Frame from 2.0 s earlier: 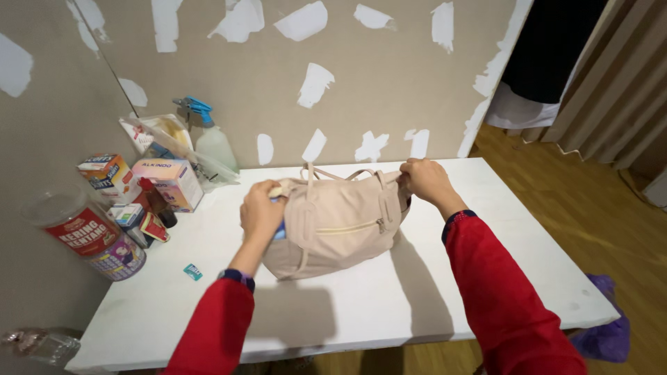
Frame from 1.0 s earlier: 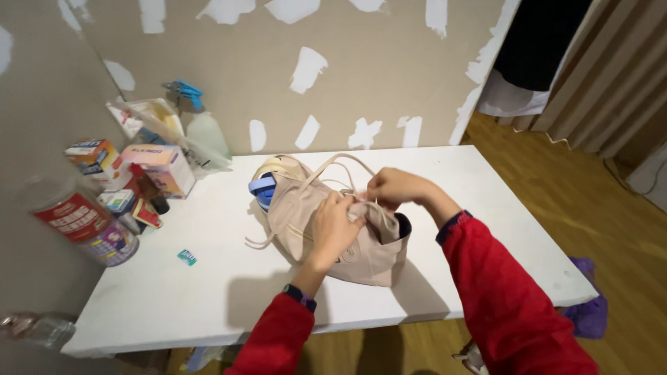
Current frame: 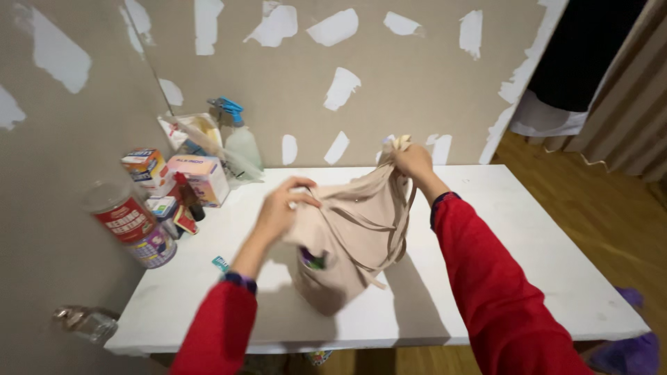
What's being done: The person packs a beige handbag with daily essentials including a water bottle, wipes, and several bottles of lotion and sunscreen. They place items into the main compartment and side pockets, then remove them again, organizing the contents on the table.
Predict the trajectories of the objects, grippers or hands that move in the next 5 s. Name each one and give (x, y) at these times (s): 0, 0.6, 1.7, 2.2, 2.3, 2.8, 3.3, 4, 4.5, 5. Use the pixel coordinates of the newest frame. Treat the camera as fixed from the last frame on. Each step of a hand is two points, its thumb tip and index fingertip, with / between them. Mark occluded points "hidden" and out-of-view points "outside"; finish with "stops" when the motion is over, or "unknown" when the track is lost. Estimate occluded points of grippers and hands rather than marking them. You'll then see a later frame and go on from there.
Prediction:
beige handbag: (349, 229) (366, 229) (361, 231) (357, 234) (357, 236) (359, 234) (361, 231) (365, 230) (360, 233) (363, 225)
left hand: (297, 207)/(319, 202) (314, 191)/(326, 189) (332, 205)/(320, 212) (316, 202)/(315, 215) (314, 206)/(318, 213) (300, 224)/(307, 220) (296, 231)/(306, 217) (304, 236)/(316, 205) (301, 237)/(312, 206) (284, 226)/(302, 200)
right hand: (393, 151)/(396, 163) (420, 170)/(421, 182) (395, 125)/(409, 126) (388, 205)/(364, 193) (382, 231)/(360, 205) (373, 205)/(346, 213) (339, 173)/(344, 178) (416, 189)/(412, 185) (398, 185)/(394, 178) (405, 155)/(407, 153)

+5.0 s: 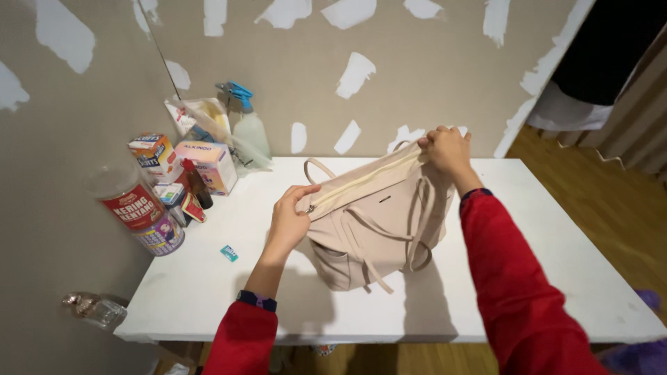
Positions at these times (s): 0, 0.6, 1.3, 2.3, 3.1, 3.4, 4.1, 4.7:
beige handbag: (377, 217) (373, 216) (375, 214) (369, 218) (359, 219) (362, 219) (366, 217) (368, 221)
left hand: (297, 216)/(316, 189) (309, 232)/(309, 199) (309, 234)/(308, 202) (327, 209)/(324, 193) (360, 226)/(356, 224) (364, 226)/(362, 220) (374, 242)/(381, 231) (387, 254)/(382, 247)
right hand: (424, 144)/(426, 142) (324, 211)/(317, 206) (312, 226)/(315, 221) (366, 178)/(362, 177) (405, 162)/(405, 158) (431, 140)/(432, 138) (478, 139)/(479, 139) (401, 212)/(412, 213)

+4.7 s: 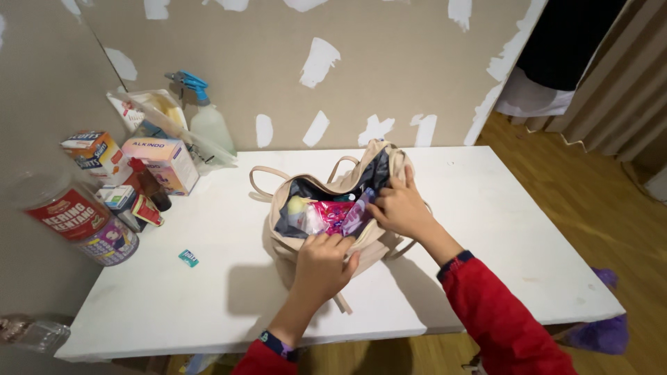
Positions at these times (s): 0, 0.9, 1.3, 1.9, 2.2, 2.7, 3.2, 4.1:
beige handbag: (336, 221) (320, 219) (321, 224) (320, 222) (319, 225) (307, 220) stops
pink tissue pack: (333, 217) (333, 217) (333, 217) (281, 245) (295, 226) (373, 160) (474, 195) (440, 199)
left hand: (355, 254)/(350, 248) (253, 193)/(256, 178) (269, 229)/(273, 196) (267, 254)/(255, 214) (260, 247)/(263, 213) (332, 192)/(285, 165) (396, 160)/(379, 165) (429, 206)/(416, 192)
right hand: (369, 209)/(380, 209) (386, 206)/(393, 165) (381, 235)/(371, 186) (287, 229)/(269, 228) (319, 187)/(297, 184) (419, 116)/(423, 103) (491, 218)/(488, 176) (457, 219)/(452, 217)

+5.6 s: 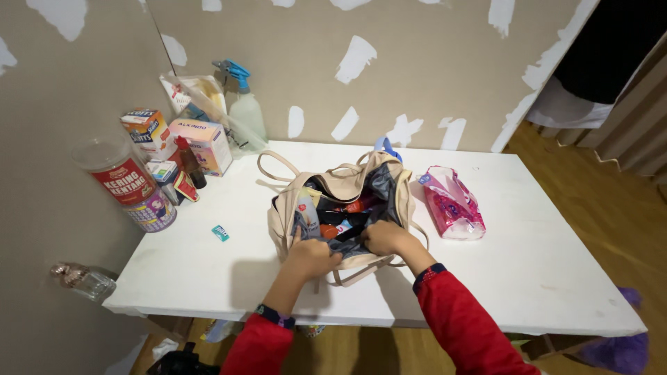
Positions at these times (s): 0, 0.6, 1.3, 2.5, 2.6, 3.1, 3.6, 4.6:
beige handbag: (342, 217) (333, 207) (333, 207) (333, 207) (333, 207) (333, 207) (334, 214) (338, 209)
translucent bottle with yellow cap: (306, 214) (307, 208) (446, 168) (555, 180) (554, 180) (551, 173) stops
left hand: (340, 256)/(324, 262) (310, 226)/(297, 212) (438, 193)/(431, 171) (546, 191)/(539, 176) (545, 188)/(537, 174) (530, 167)/(528, 155) (327, 177)/(325, 183) (311, 224)/(309, 198)
right hand: (368, 243)/(362, 242) (314, 227)/(314, 206) (452, 181)/(449, 167) (560, 194)/(561, 188) (559, 194)/(561, 189) (553, 196)/(553, 189) (376, 195)/(367, 193) (311, 214)/(321, 195)

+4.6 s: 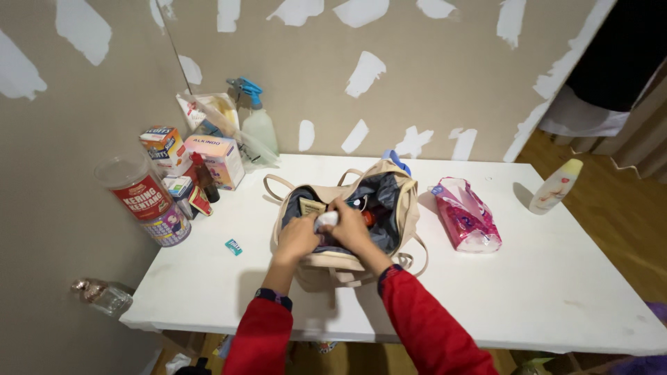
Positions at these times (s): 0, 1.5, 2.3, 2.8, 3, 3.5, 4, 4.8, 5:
beige handbag: (346, 224) (346, 224) (346, 224) (329, 224) (339, 229) stops
small white bottle with pink label: (326, 221) (555, 212) stops
orange bottle with purple cap: (369, 217) (369, 217) (369, 217) (364, 220) (362, 222) (357, 225) (392, 188) (530, 213) (539, 206)
left hand: (320, 238)/(318, 212) (544, 213)/(541, 202) (550, 219)/(543, 204) (389, 196)/(387, 199) (348, 226)/(346, 222) (350, 243)/(343, 213) (398, 217)/(381, 199) (524, 240)/(518, 213) (526, 229)/(525, 207)
right hand: (320, 228)/(330, 209) (570, 215)/(567, 210) (571, 223)/(577, 215) (415, 204)/(408, 196) (364, 219)/(361, 215) (367, 226)/(366, 216) (401, 187)/(404, 171) (528, 237)/(537, 213) (535, 228)/(545, 215)

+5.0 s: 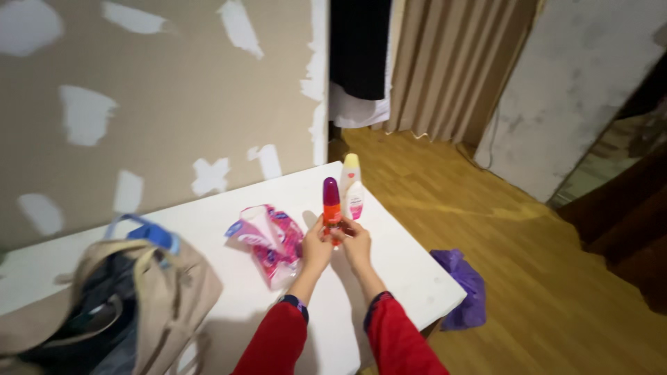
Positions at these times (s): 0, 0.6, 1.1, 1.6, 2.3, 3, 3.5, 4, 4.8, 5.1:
orange bottle with purple cap: (331, 208) (333, 192) stops
yellow lotion tube with teal cap: (12, 370) (12, 370) (12, 370) (12, 370) (20, 374) (96, 312) (288, 243) (373, 214) (370, 207) (369, 201)
left hand: (330, 234)/(324, 212) (332, 220)/(324, 198) (333, 229)/(317, 213) (142, 298)/(148, 290) outside (98, 329)/(91, 308) (284, 254)/(283, 246) (354, 252)/(340, 230) (364, 235)/(350, 223) (361, 268)/(347, 243)
right hand: (336, 230)/(340, 214) (334, 216)/(340, 201) (334, 226)/(338, 217) (276, 268)/(278, 252) outside/(38, 365) (113, 281)/(116, 274) (280, 275)/(292, 243) (361, 231)/(376, 215) (367, 234)/(385, 211) (370, 242)/(386, 222)

